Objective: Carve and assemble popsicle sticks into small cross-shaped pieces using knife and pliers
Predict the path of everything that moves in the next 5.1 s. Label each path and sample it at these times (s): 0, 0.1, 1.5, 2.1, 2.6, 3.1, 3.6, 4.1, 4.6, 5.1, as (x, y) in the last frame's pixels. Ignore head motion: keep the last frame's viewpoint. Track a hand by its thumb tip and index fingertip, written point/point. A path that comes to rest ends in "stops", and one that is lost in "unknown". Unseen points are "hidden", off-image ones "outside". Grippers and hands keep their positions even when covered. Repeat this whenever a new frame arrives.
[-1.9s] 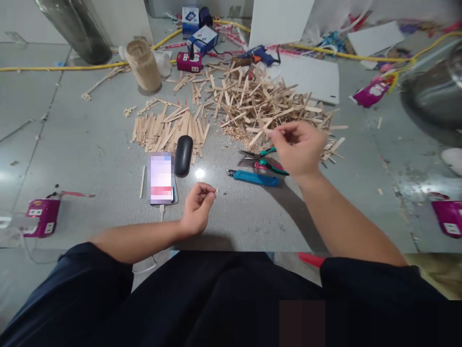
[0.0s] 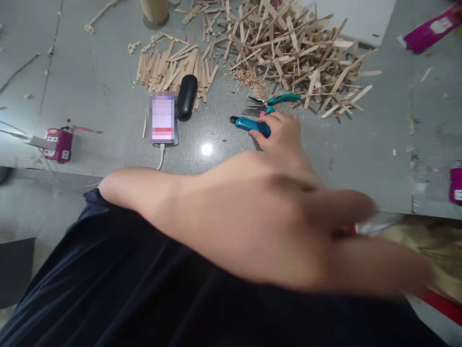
blue utility knife: (252, 125) (252, 125) (249, 126) (247, 124) (263, 109) (282, 95) (279, 97) (291, 93) (302, 84) (277, 102)
short wooden popsicle stick: hidden hidden hidden hidden (225, 150) (242, 166) (233, 112) (236, 166) (250, 113) (224, 135)
left hand: (327, 220)/(343, 246) (301, 188)/(303, 200) (170, 93)/(169, 86) (173, 86)/(176, 87) (215, 142)/(213, 146) (232, 155)/(230, 160) (226, 119)/(220, 121) (225, 160)/(225, 164) (234, 118)/(236, 124) (210, 143)/(209, 143)

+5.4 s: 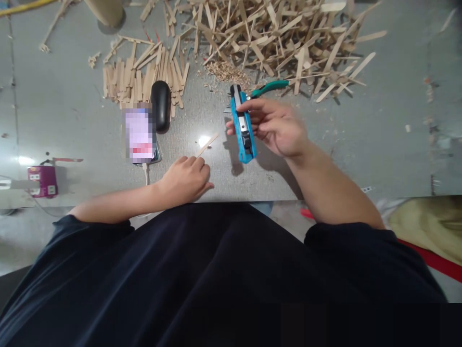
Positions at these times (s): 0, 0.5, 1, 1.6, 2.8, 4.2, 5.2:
blue utility knife: (243, 123) (238, 148) (251, 145) (254, 141) (263, 158) (260, 169) (261, 170)
short wooden popsicle stick: (207, 146) (209, 151) (213, 153) hidden (217, 155) stops
left hand: (209, 181)/(200, 174) (207, 172)/(199, 166) (211, 176)/(213, 152) (210, 176)/(212, 155) (209, 191)/(225, 163) (213, 188)/(226, 162) (213, 188)/(225, 163)
right hand: (246, 125)/(236, 113) (215, 155)/(224, 143) (224, 149)/(227, 138) (225, 138)/(221, 124) (221, 153)/(217, 150) (219, 160)/(214, 152) (219, 160)/(216, 151)

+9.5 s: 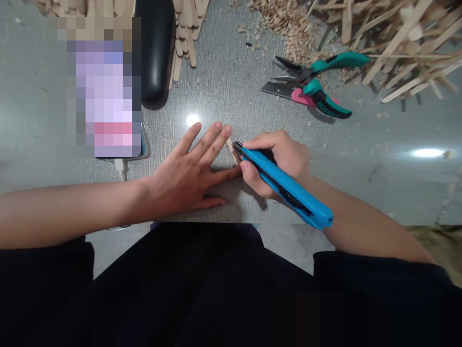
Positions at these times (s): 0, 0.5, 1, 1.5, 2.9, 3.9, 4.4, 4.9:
blue utility knife: (284, 184) (284, 185) (286, 188) (285, 190) (279, 196) (297, 195) (296, 188) (291, 187)
left hand: (220, 198)/(243, 162) (219, 198)/(243, 161) (217, 199)/(243, 160) (215, 198)/(240, 159) (211, 198)/(242, 163) (216, 201)/(253, 156) (215, 200)/(249, 156) (216, 199)/(246, 157)
right hand: (239, 166)/(241, 153) (240, 164)/(240, 154) (241, 163)/(241, 154) (242, 164)/(240, 154) (241, 169)/(234, 157) (250, 168)/(249, 155) (246, 162)/(246, 155) (244, 162)/(241, 155)

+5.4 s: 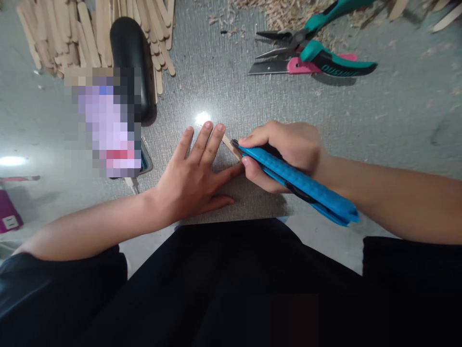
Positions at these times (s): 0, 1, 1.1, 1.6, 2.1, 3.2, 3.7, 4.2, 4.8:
blue utility knife: (296, 183) (307, 179) (309, 179) (317, 178) (304, 171) (303, 181) (301, 181) (304, 180) (311, 176)
short wooden popsicle stick: (231, 147) (229, 145) (229, 144) (230, 145) (230, 146) (228, 165) stops
left hand: (228, 198)/(244, 151) (229, 200)/(241, 153) (230, 200)/(235, 151) (233, 199)/(227, 144) (235, 195)/(228, 155) (224, 173)/(242, 140) (224, 176)/(240, 137) (223, 178)/(243, 140) (226, 178)/(247, 142)
right hand: (242, 163)/(233, 152) (245, 165)/(236, 152) (247, 163)/(237, 152) (253, 161)/(246, 147) (245, 158)/(242, 143) (244, 181)/(234, 172) (244, 182)/(230, 173) (245, 179)/(234, 175) (247, 173)/(229, 178)

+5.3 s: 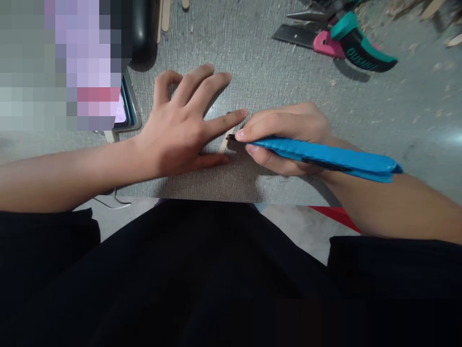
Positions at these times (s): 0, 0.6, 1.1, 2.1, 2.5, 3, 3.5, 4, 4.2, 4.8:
blue utility knife: (318, 156) (319, 154) (322, 151) (325, 144) (323, 146) (325, 141) (328, 134) (321, 157) (318, 158) (315, 159)
left hand: (220, 156)/(250, 115) (221, 160)/(247, 113) (220, 158)/(240, 108) (219, 160)/(242, 108) (219, 160)/(242, 107) (220, 158)/(242, 109) (219, 158)/(242, 108) (221, 158)/(244, 107) (221, 160)/(242, 106) (225, 162)/(236, 102)
right hand: (248, 147)/(237, 148) (248, 147)/(239, 145) (247, 149)/(237, 138) (246, 146)/(233, 138) (246, 147)/(234, 140) (246, 147)/(234, 140) (246, 147)/(229, 139) (243, 148)/(244, 138) (243, 149)/(244, 139) (244, 148)/(242, 141)

